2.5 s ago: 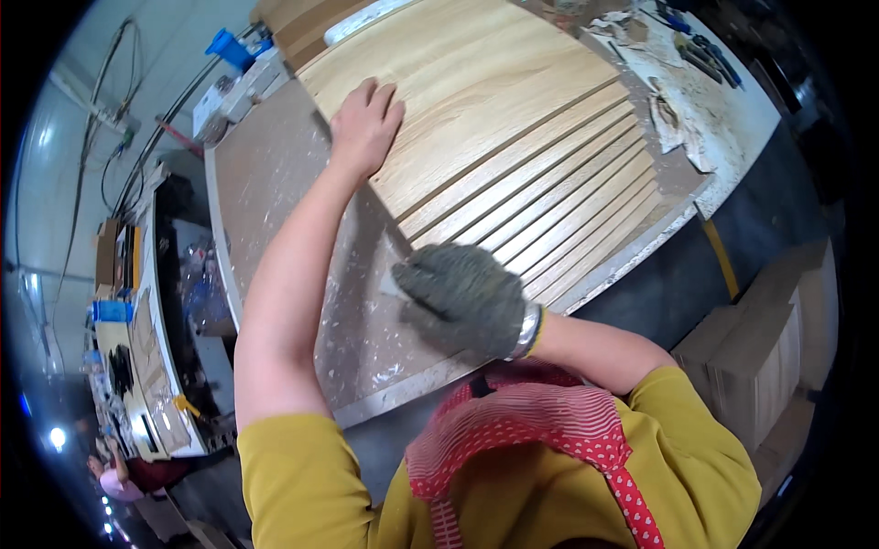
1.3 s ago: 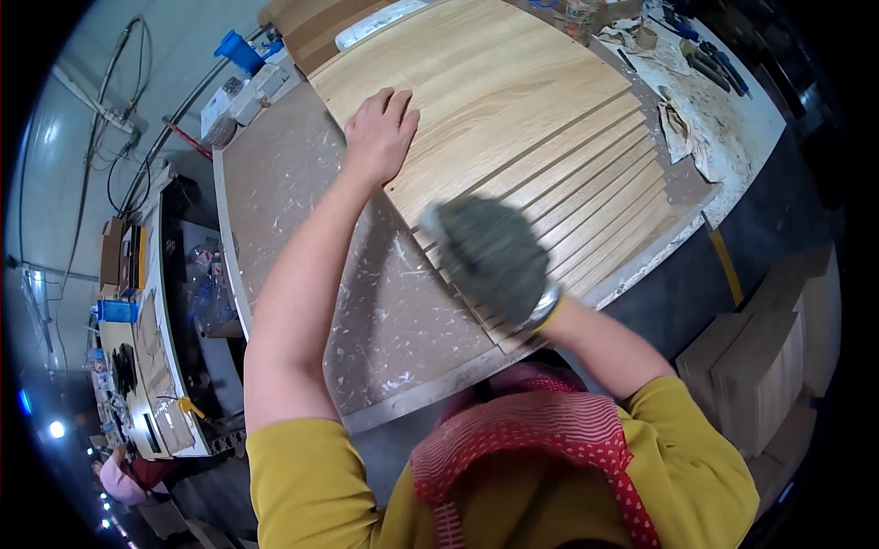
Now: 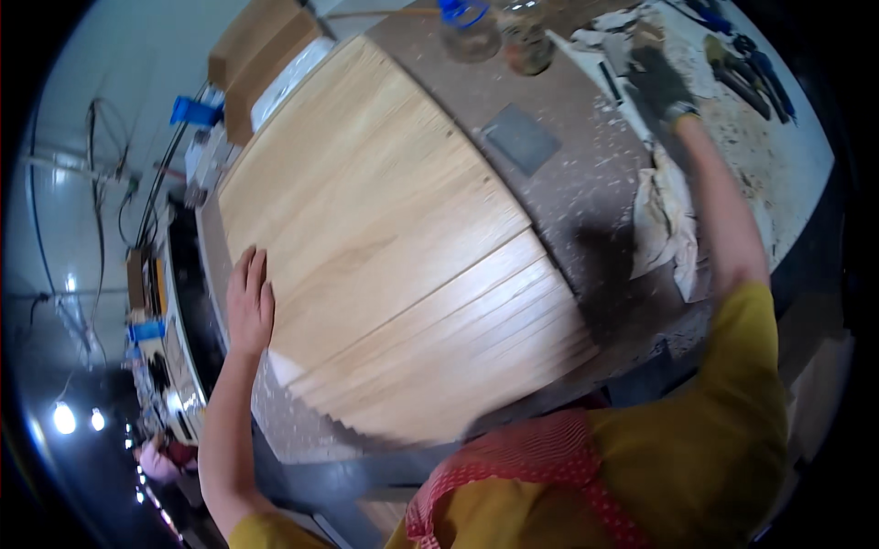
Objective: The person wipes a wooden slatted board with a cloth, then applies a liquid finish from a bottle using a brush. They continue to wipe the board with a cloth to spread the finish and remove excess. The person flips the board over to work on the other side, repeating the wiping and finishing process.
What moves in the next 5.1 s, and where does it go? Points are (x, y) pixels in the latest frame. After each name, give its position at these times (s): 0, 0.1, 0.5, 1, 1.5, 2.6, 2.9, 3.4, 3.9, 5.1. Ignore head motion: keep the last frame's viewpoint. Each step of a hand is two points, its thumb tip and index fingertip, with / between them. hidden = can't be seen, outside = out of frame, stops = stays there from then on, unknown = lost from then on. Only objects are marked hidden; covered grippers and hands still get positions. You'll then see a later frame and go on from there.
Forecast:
white wiping cloth: (665, 226) (665, 226) (641, 239) (341, 330) (447, 309) (329, 428) (339, 440) (547, 346) (370, 439) (460, 411)
small grey scraper blade: (637, 49) (611, 61) (611, 61) (611, 61) (611, 61) (611, 61) (611, 61) hidden hidden hidden
left hand: (265, 288)/(260, 256) (265, 291)/(258, 259) (273, 272)/(266, 245) (284, 255)/(277, 226) (275, 267)/(269, 236) (282, 250)/(278, 220) (279, 252)/(275, 223) (277, 258)/(271, 228) (278, 250)/(273, 218) (270, 258)/(267, 228)
right hand: (628, 78)/(632, 58) (654, 106)/(656, 78) (656, 214)/(660, 181) (307, 342)/(293, 311) (493, 298)/(479, 279) (340, 418)/(330, 393) (364, 407)/(345, 387) (593, 287)/(615, 251) (370, 427)/(369, 405) (491, 391)/(485, 373)

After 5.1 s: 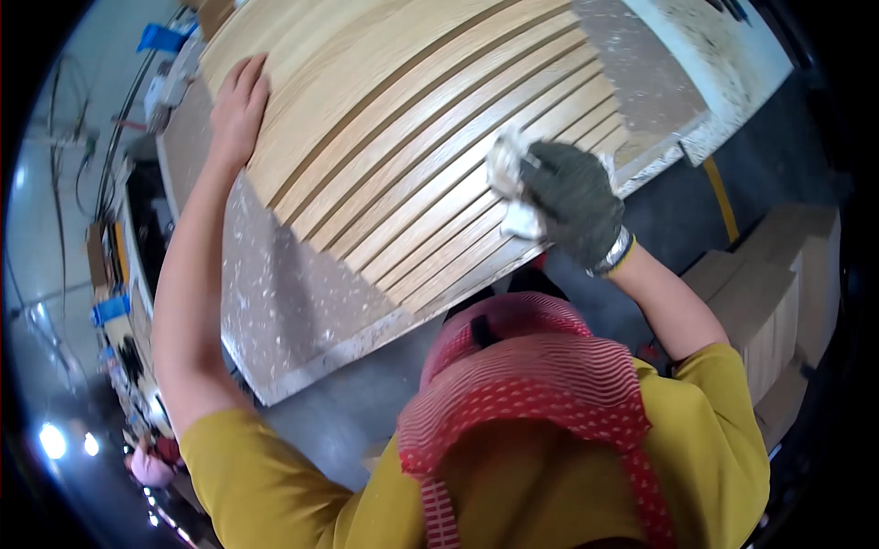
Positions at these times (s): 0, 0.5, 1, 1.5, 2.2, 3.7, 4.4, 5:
white wiping cloth: (516, 185) (369, 293) (443, 266) (379, 312) (431, 315) (506, 231) (526, 226) (411, 328)
left hand: (262, 80)/(261, 55) (271, 67)/(266, 42) (274, 65)/(270, 40) (277, 60)/(274, 36) (270, 67)/(267, 42) (270, 64)/(267, 39) (271, 60)/(269, 33) (278, 54)/(274, 29)
right hand: (538, 179)/(529, 149) (392, 302)/(372, 284) (455, 260)/(458, 233) (389, 331)/(384, 310) (428, 311)/(413, 279) (492, 242)/(500, 227) (521, 229)/(535, 209) (418, 344)/(409, 329)

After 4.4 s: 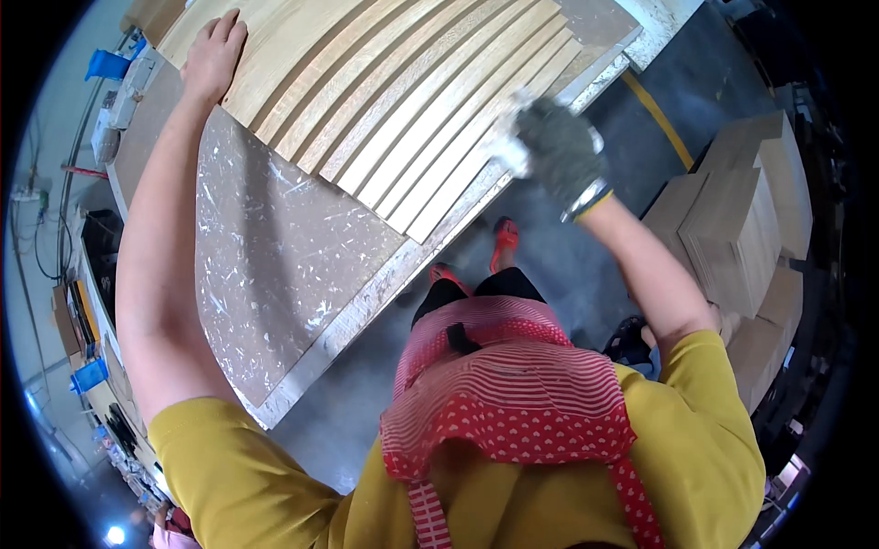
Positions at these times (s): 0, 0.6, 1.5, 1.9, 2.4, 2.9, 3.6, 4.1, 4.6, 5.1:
white wiping cloth: (511, 140) (417, 271) (475, 208) (479, 198) (593, 75) (616, 60) (588, 68) (583, 82) (574, 81) (550, 85)
left hand: (236, 30)/(232, 10) (242, 25)/(235, 8) (248, 35)/(239, 13) (235, 35)/(228, 18) (231, 39)/(226, 23) (223, 45)/(220, 28) stops
right hand: (508, 142)/(515, 122) (429, 289)/(415, 273) (476, 222)/(466, 178) (492, 199)/(469, 172) (583, 80)/(580, 72) (606, 57)/(606, 42) (583, 79)/(605, 48) (607, 63)/(625, 63) (587, 77)/(609, 61) (558, 106)/(547, 80)

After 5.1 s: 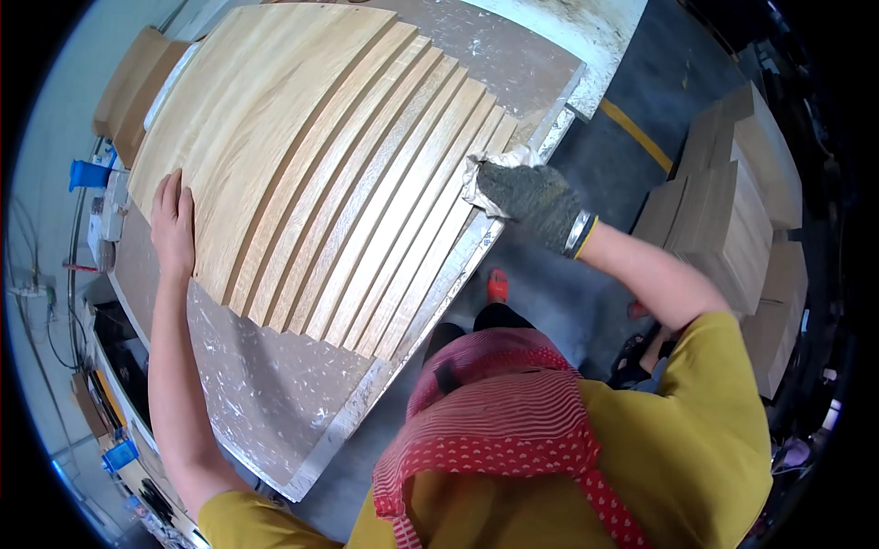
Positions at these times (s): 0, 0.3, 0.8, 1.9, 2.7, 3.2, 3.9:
white wiping cloth: (488, 178) (509, 131) (488, 163) (529, 117) (424, 294) (469, 219) (415, 332)
right hand: (499, 198)/(484, 173) (527, 151)/(506, 126) (504, 173)/(499, 156) (536, 136)/(532, 117) (430, 307)/(414, 283) (476, 251)/(452, 216) (421, 352)/(397, 330)

